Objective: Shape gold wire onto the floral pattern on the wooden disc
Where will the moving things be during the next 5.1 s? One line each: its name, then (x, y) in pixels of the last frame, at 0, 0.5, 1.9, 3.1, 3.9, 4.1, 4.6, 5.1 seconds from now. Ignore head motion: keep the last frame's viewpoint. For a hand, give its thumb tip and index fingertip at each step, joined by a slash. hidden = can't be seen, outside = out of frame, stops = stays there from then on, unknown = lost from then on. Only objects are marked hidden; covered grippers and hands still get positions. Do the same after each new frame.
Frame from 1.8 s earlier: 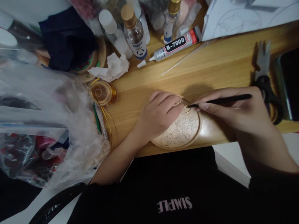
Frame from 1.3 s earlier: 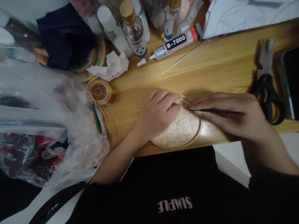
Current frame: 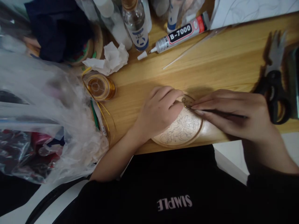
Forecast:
black tweezers: (217, 112) (217, 114) (218, 115) (218, 114) (227, 112) (218, 110) (214, 112) (215, 111)
left hand: (183, 104)/(179, 109) (181, 104)/(179, 109) (180, 104)/(177, 108) (178, 100)/(180, 105) (178, 100)/(180, 95) (179, 104)/(184, 98) (177, 103)/(179, 101) (178, 103)/(181, 101)
right hand: (200, 115)/(195, 111) (199, 115)/(194, 113) (197, 114)/(193, 111) (192, 111)/(190, 103) (201, 109)/(200, 101) (200, 108)/(198, 101) (197, 110)/(194, 103) (197, 110)/(196, 102)

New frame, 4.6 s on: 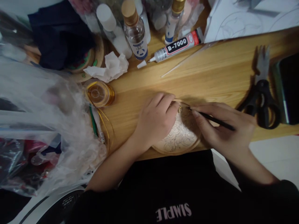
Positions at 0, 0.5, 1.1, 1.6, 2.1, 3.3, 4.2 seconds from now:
black tweezers: (211, 118) (212, 117) (213, 117) (213, 117) (214, 117) (232, 103) (222, 111)
small curled piece of gold wire: (182, 109) (183, 109) (185, 109) (185, 109) (186, 109) (187, 110) (188, 110)
left hand: (175, 109)/(178, 107) (176, 110)/(179, 108) (178, 109)/(182, 107) stops
right hand: (195, 116)/(192, 110) (195, 116)/(193, 109) (195, 116)/(194, 110) (195, 116)/(193, 109) (195, 117)/(193, 110) (205, 106)/(208, 96) (200, 113)/(201, 107)

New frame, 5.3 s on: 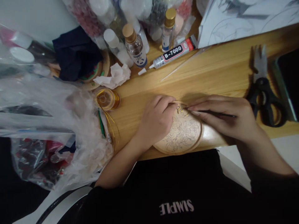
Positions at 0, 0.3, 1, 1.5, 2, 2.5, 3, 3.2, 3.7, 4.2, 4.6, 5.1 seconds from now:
black tweezers: (210, 112) (209, 112) (210, 111) (219, 105) (215, 109) (211, 111) (211, 111) (212, 111) (211, 109) (227, 97) (227, 97) (226, 91)
left hand: (170, 110)/(178, 107) (171, 109)/(178, 106) (178, 108)/(181, 105) (177, 109)/(182, 105) (177, 110)/(182, 106) (176, 109)/(181, 105) (176, 109)/(179, 105) (176, 108)/(179, 106) (177, 109)/(179, 106) (179, 115)/(185, 110) (179, 115)/(186, 111) (174, 116)/(185, 111)
right hand: (195, 116)/(189, 112) (196, 116)/(190, 113) (203, 113)/(191, 111) (212, 109)/(197, 105) (202, 113)/(194, 109) (198, 114)/(190, 112) (201, 113)/(191, 112) (200, 113)/(189, 112) (203, 112)/(190, 109) (206, 101)/(199, 95) (206, 101)/(199, 96) (206, 95)/(203, 90)

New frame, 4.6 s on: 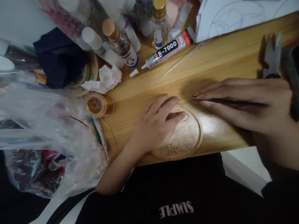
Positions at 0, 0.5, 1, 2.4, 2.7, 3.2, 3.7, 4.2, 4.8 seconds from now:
round wooden disc with floral pattern: (175, 132) (174, 135) (171, 140) (174, 138) (173, 139) (170, 139) stops
black tweezers: (230, 102) (228, 95) (230, 86) (225, 125) (214, 136) (204, 133) stops
left hand: (176, 120)/(184, 115) (171, 121)/(183, 115) (175, 127)/(185, 121) stops
right hand: (205, 105)/(197, 101) (205, 98)/(202, 92) (206, 94)/(203, 87) (208, 121)/(209, 113) (199, 131)/(199, 126) (192, 127)/(190, 122) stops

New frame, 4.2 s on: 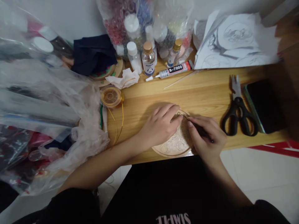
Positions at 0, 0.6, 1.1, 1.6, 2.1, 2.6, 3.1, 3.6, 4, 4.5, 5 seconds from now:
round wooden disc with floral pattern: (172, 134) (172, 134) (172, 134) (173, 133) (174, 133) (173, 138) (168, 136) (165, 133) (164, 131) stops
black tweezers: (199, 128) (200, 128) (200, 128) (203, 128) (210, 125) (218, 126) (220, 131) (215, 149) (213, 149) (208, 147) (205, 145)
small curled piece of gold wire: (181, 115) (181, 115) (181, 115) (181, 115) (181, 115) (187, 129) (185, 138) (180, 137) (181, 131) (184, 132) (183, 132)
left hand: (180, 123)/(181, 117) (179, 122)/(180, 118) (179, 123)/(181, 118) (179, 124)/(181, 118) (176, 122)/(179, 115) (173, 120)/(177, 112) (159, 119)/(163, 115) (179, 166)/(184, 147) (183, 152)/(186, 137) stops
right hand: (189, 126)/(189, 119) (189, 125)/(189, 119) (190, 125)/(189, 119) (192, 124)/(192, 118) (196, 121)/(197, 116) (203, 122)/(203, 117) (205, 128)/(206, 124) (201, 146)/(203, 139) (199, 146)/(200, 138) (196, 143)/(194, 138) (194, 142)/(189, 138)

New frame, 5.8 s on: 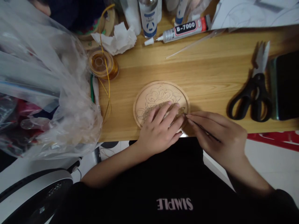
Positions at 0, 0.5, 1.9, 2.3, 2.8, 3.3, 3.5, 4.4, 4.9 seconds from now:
round wooden disc with floral pattern: (162, 108) (162, 108) (161, 109) (163, 110) (176, 113) (178, 112) (178, 112) (177, 105) (177, 104)
black tweezers: (202, 127) (199, 125) (222, 126) (218, 129) (226, 122) (221, 112) (216, 100) (204, 83) (204, 82)
small curled piece of gold wire: (182, 111) (182, 111) (181, 110) (182, 113) (182, 92) (181, 90) (180, 90) (178, 86) (179, 87)
left hand: (181, 131)/(182, 117) (181, 131)/(182, 117) (181, 134)/(184, 120) (149, 91)/(151, 84) (147, 116)/(153, 94) (170, 92)/(172, 89) (170, 93)/(174, 90) (171, 88)/(174, 90) (173, 87)/(175, 89)
right hand: (192, 124)/(186, 119) (194, 125)/(182, 122) (203, 122)/(202, 115) (201, 126)/(200, 120) (209, 118)/(210, 110) (204, 109)/(205, 100) (200, 100)/(198, 90) (191, 91)/(183, 81) (191, 90)/(183, 78)

